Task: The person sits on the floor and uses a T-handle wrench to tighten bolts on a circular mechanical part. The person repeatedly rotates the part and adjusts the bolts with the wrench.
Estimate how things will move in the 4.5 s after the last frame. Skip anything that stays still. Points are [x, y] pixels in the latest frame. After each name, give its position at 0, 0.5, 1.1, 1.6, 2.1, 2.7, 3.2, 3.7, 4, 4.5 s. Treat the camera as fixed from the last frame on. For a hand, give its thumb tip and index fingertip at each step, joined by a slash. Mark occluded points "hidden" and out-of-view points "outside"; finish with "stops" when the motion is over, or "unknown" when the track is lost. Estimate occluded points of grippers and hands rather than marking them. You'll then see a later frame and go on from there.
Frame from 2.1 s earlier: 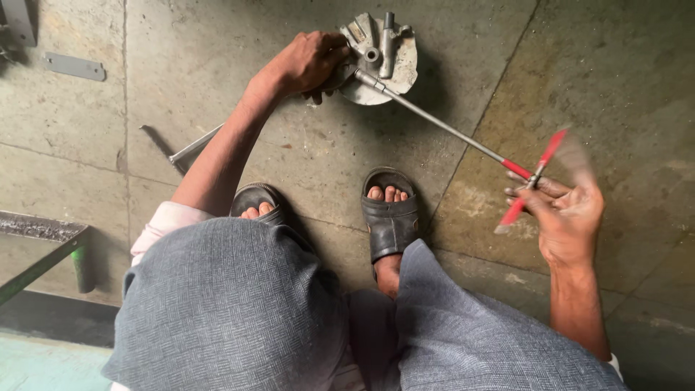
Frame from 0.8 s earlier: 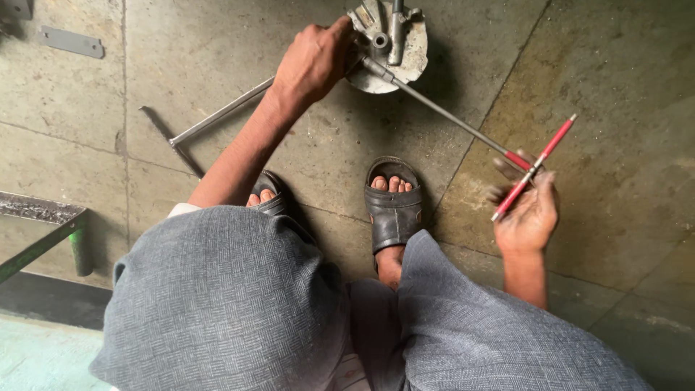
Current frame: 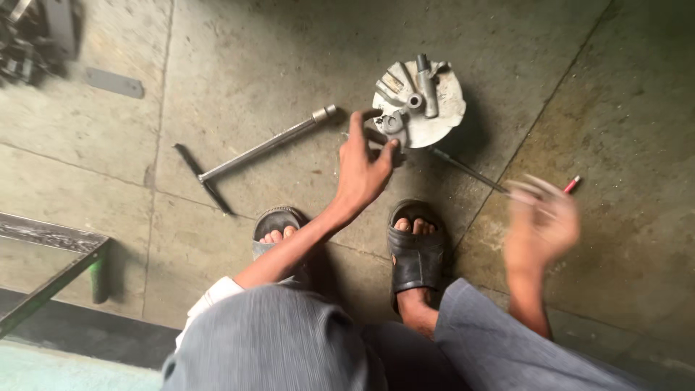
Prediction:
round metal brake plate with lever arm: [418, 104] [423, 91] [434, 99] [434, 98] [437, 104] [439, 110] [446, 113] [445, 118] [448, 125] [422, 141]
left hand: [395, 138]/[375, 114] [387, 131]/[370, 116] [400, 120]/[392, 113] [415, 122]/[405, 114] [418, 128]/[405, 127] [420, 131]/[406, 130] [423, 137]/[407, 132] [433, 150]/[417, 128] [430, 160]/[414, 131] [408, 178]/[387, 138]
right hand: [518, 195]/[532, 181] [421, 149]/[429, 139] [451, 156]/[452, 144] [429, 153]/[439, 127] [432, 150]/[442, 132] [435, 155]/[444, 142] [434, 157]/[444, 153] [436, 165]/[447, 151] [453, 161]/[471, 140] [417, 174]/[427, 151]

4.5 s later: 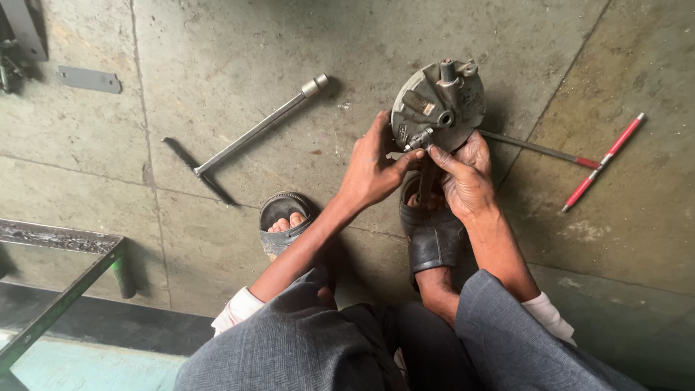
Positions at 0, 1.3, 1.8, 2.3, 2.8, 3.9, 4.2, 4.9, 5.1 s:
round metal brake plate with lever arm: [438, 109] [437, 109] [438, 109] [429, 105] [406, 140] [421, 138] [423, 133] [426, 117] [435, 118]
red-handled T socket wrench: [532, 147] [532, 147] [532, 147] [532, 147] [535, 138] [556, 192] [545, 194] [542, 171] [560, 140]
left hand: [423, 155]/[396, 108] [417, 153]/[391, 95] [422, 142]/[389, 96] [416, 121]/[394, 96] [397, 142]/[399, 97] [404, 134]/[405, 86] [405, 128]/[401, 83] [406, 98]/[405, 71] [406, 97]/[403, 62]
right hand: [433, 149]/[443, 118] [423, 143]/[432, 127] [429, 144]/[427, 128] [506, 139]/[517, 126] [566, 143]/[574, 139] [629, 232]/[628, 215] [619, 232]/[617, 217] [617, 208]/[607, 188] [641, 177]/[624, 157]

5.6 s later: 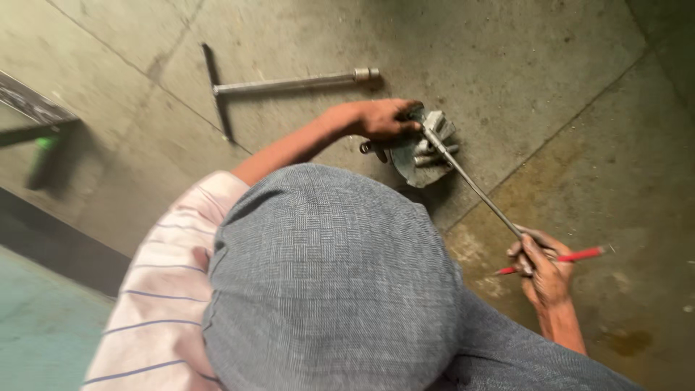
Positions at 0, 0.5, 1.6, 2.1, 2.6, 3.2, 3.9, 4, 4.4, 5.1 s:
round metal brake plate with lever arm: [421, 149] [427, 157] [416, 162] [418, 158] [413, 140] [412, 140] [410, 149] [411, 144] stops
red-handled T socket wrench: [480, 193] [484, 213] [494, 186] [506, 178] stops
left hand: [418, 131]/[420, 111] [387, 142]/[407, 115] [390, 146]/[398, 110] [392, 131]/[403, 121] [391, 126]/[400, 108] [393, 126]/[393, 116] [396, 121]/[382, 127] [398, 117]/[390, 114] [392, 125]/[400, 110] [398, 116]/[395, 108]
right hand: [528, 236]/[519, 227] [518, 260]/[519, 241] [513, 236]/[519, 229] [428, 150]/[433, 141] [415, 145]/[418, 136] [414, 151]/[417, 137] [412, 149]/[417, 138] [412, 150]/[415, 135] [413, 145]/[418, 136] [412, 138]/[419, 133]

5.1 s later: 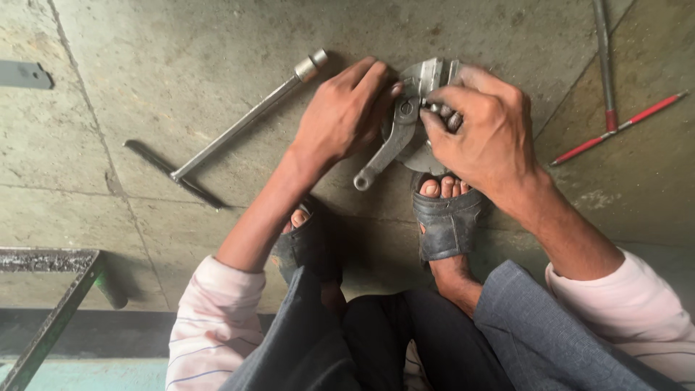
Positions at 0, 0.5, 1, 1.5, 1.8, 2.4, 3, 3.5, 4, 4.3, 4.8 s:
round metal brake plate with lever arm: [428, 115] [427, 119] [424, 124] [426, 126] [428, 127] [429, 126] [429, 123] [425, 132] [426, 134] [424, 127] [436, 129]
left hand: [394, 88]/[384, 75] [393, 119]/[379, 84] [409, 154]/[383, 115] [400, 135]/[385, 113] [392, 130]/[387, 118] [390, 149]/[385, 104] [391, 136]/[382, 109] [389, 140]/[382, 116] [390, 129]/[367, 95] [401, 128]/[385, 97] [408, 133]/[391, 91]
right hand: [429, 108]/[437, 97] [434, 112]/[430, 96] [435, 121]/[431, 105] [435, 123]/[435, 112] [436, 122]/[436, 111] [442, 131]/[436, 115] [431, 126]/[432, 116] [436, 137]/[430, 120] [431, 147]/[424, 122] [438, 140]/[426, 115] [497, 112]/[494, 93]

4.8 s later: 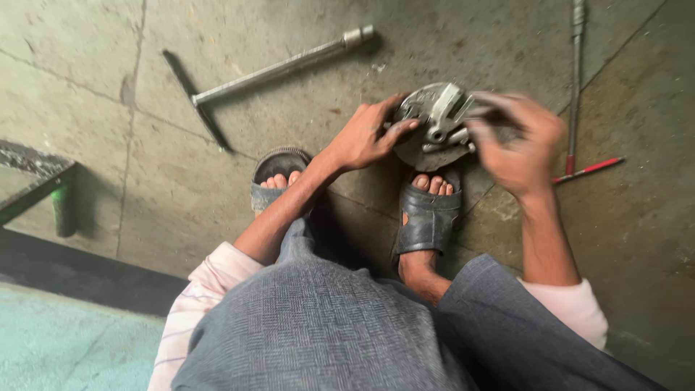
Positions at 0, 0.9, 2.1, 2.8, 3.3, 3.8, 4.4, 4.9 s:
round metal brake plate with lever arm: [435, 127] [442, 132] [446, 118] [449, 131] [458, 128] [463, 121] [467, 115] [475, 128]
red-handled T socket wrench: [577, 85] [584, 179] [531, 189] [598, 158] [529, 200] [523, 186] [536, 171] [612, 163]
left hand: [415, 123]/[407, 91] [423, 118]/[420, 113] [418, 94]/[408, 97] [417, 111]/[420, 87] [411, 137]/[432, 100] [410, 128]/[426, 94] [424, 137]/[424, 86] [417, 134]/[437, 109]
right hand: [485, 121]/[487, 102] [598, 241]/[567, 207] [589, 225]/[586, 202] [657, 230]/[647, 213] [583, 251]/[583, 228] [592, 241]/[587, 219] [603, 211]/[596, 185] outside

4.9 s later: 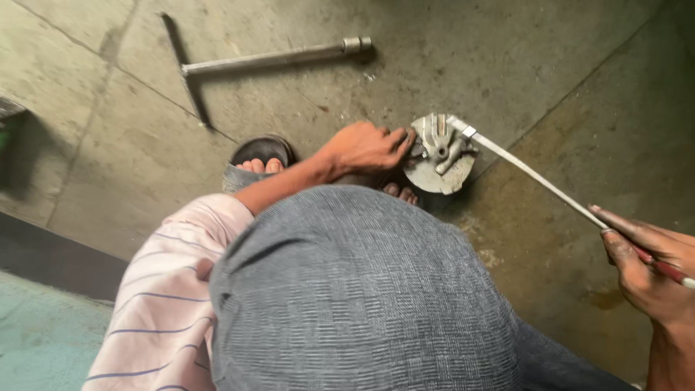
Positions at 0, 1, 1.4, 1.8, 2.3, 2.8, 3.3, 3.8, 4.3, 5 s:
red-handled T socket wrench: [546, 185] [471, 222] [468, 225] [467, 223] [487, 217] [471, 202] [481, 231] [476, 241] [478, 232] [468, 238]
left hand: [389, 151]/[410, 132] [408, 168]/[423, 134] [411, 171]/[421, 131] [412, 172]/[420, 129] [412, 167]/[420, 134] [414, 162]/[419, 129] [412, 168]/[423, 131] stops
right hand: [607, 231]/[602, 213] [501, 283]/[510, 269] [491, 290]/[500, 273] [489, 288]/[497, 270] [530, 282]/[535, 263] [534, 274]/[522, 258] [552, 294]/[563, 276] [544, 297]/[552, 281] [529, 280]/[525, 267] [546, 289]/[527, 276]

